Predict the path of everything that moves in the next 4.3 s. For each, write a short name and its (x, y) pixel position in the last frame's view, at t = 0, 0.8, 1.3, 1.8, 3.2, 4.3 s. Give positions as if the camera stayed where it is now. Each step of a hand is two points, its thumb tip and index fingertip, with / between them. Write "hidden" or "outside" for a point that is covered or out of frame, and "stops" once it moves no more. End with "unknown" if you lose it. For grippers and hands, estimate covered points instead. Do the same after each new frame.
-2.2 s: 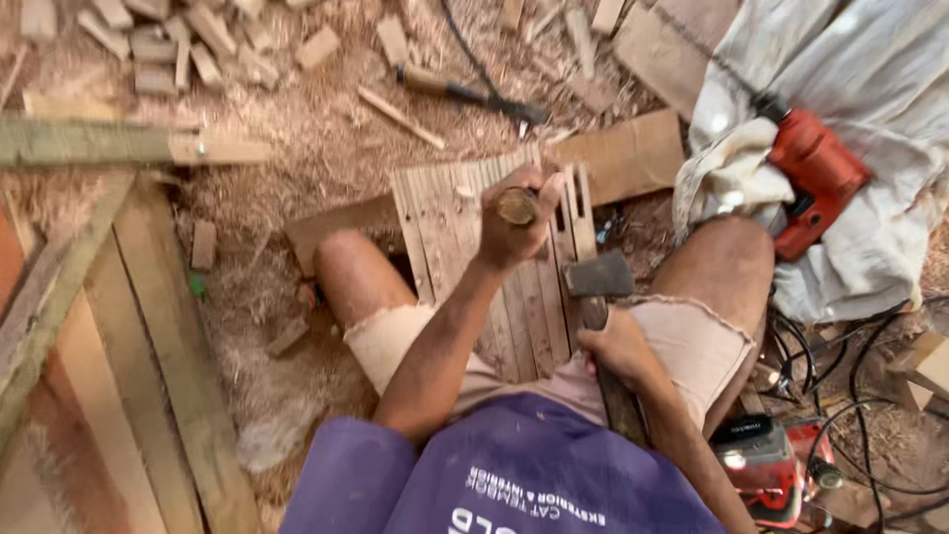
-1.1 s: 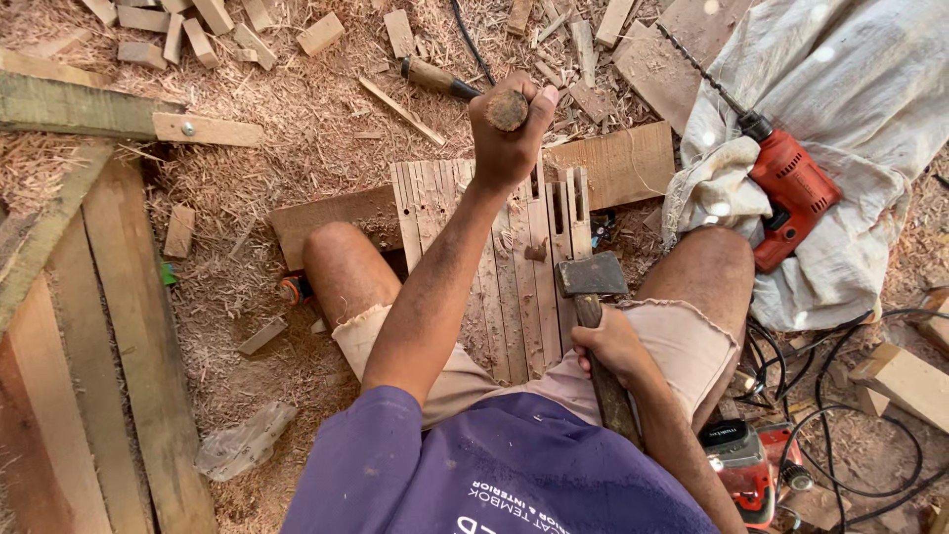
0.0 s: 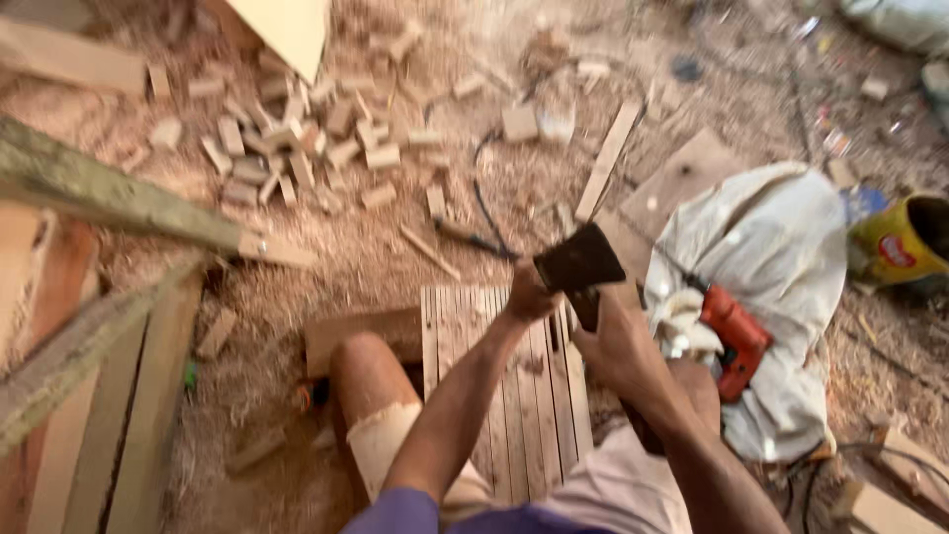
wooden-handled chisel: hidden (546, 256) (540, 267) hidden (535, 245) (525, 236)
hatchet with dark steel head and wooden handle: (584, 297) (851, 258) (760, 253) (594, 277) (589, 249) (565, 430)
left hand: (567, 272)/(574, 268) (569, 246)/(562, 263) (563, 257)/(558, 273) (570, 241)/(564, 257) (559, 242)/(557, 251) (539, 216)/(541, 227)
right hand: (576, 319)/(598, 295) (697, 259)/(698, 256) (657, 259)/(665, 264) (591, 316)/(607, 287) (585, 280)/(596, 263) (557, 450)/(561, 447)

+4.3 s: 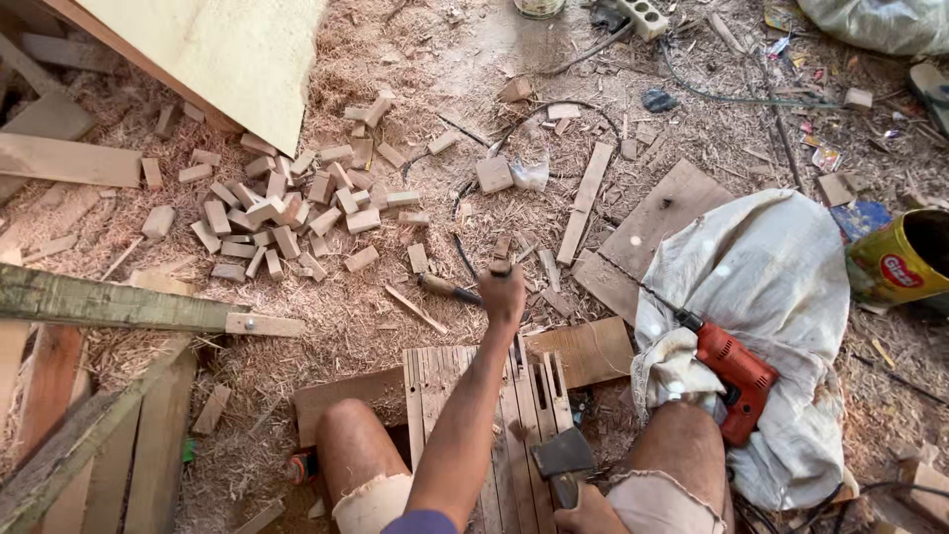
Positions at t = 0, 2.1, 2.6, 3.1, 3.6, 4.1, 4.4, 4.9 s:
wooden-handled chisel: (504, 285) (498, 284) (510, 307) (480, 271) (524, 255) (533, 299) (539, 328) (523, 266)
hatchet with dark steel head and wooden handle: (565, 484) hidden (565, 482) (573, 437) (604, 373) (563, 359) (624, 386) (629, 352)
left hand: (517, 263)/(519, 274) (511, 265)/(511, 277) (516, 281)/(516, 299) (498, 249)/(498, 263) (542, 238)/(541, 247) (566, 321)/(557, 327) (565, 315)/(552, 321) (540, 239)/(540, 262)

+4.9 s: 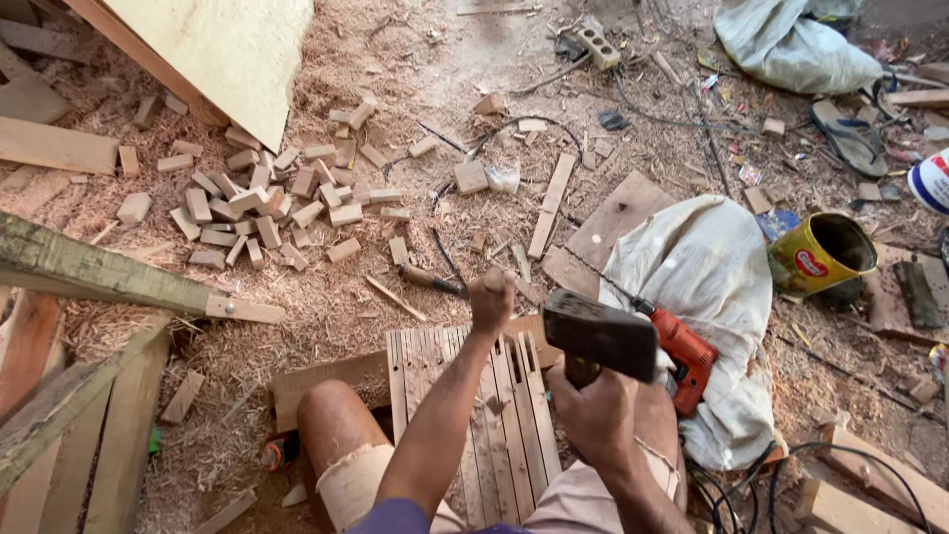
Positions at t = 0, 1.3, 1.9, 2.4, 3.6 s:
wooden-handled chisel: (495, 288) (489, 277) (487, 285) (483, 273) (494, 291)
hatchet with dark steel head and wooden handle: (589, 359) (559, 405) (541, 455) stops
right hand: (553, 367)/(565, 359) (548, 431)/(553, 436) (536, 480)/(543, 482) (537, 481)/(544, 480) (535, 476)/(541, 474)

